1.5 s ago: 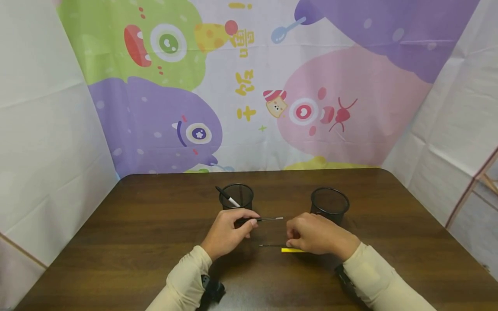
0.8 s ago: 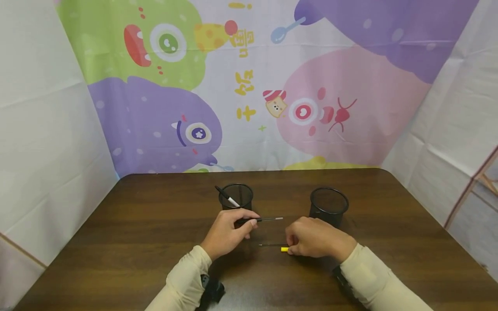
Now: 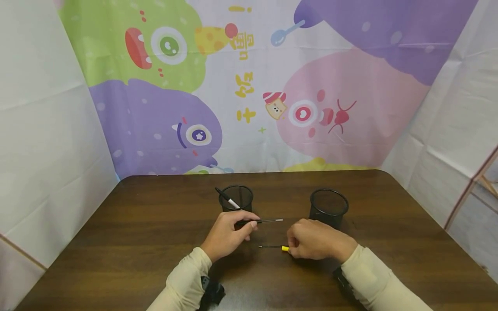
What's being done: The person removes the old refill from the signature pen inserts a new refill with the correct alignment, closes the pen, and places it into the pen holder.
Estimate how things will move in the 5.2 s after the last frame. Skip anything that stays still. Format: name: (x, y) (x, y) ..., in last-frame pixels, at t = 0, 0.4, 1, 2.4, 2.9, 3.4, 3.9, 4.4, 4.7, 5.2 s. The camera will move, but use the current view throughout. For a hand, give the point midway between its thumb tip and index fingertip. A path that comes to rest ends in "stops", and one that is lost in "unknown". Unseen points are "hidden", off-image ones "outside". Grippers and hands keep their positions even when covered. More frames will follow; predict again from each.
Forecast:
yellow pen barrel: (287, 249) (286, 246) (283, 238) (289, 224) (287, 220) (283, 222) (281, 222) stops
right hand: (288, 245) (287, 243) (283, 237) (286, 224) (280, 220) (274, 220) stops

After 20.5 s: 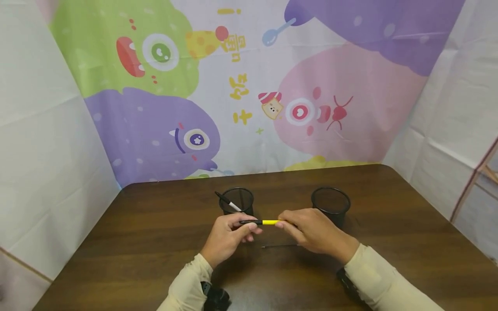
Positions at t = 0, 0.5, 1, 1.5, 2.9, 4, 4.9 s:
black pen grip section with refill: (252, 222) (251, 221) (252, 221) (252, 222) (251, 223) (247, 219) (241, 213)
yellow pen barrel: (274, 222) (278, 221) (278, 220) (277, 222) (277, 227) (268, 231) (265, 232)
left hand: (255, 219) (255, 219) (255, 219) (255, 220) (255, 221) (250, 216) (244, 213)

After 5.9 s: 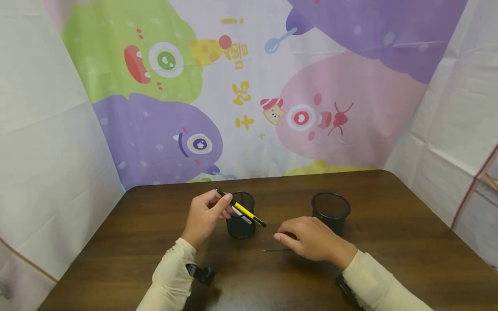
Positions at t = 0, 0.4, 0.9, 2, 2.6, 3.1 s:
black pen grip section with refill: (226, 197) (216, 192) (211, 186) (219, 200) (223, 201) (229, 203)
yellow pen barrel: (249, 213) (237, 206) (232, 197) (235, 215) (240, 216) (244, 218)
left hand: (230, 199) (219, 193) (216, 185) (223, 198) (227, 198) (231, 201)

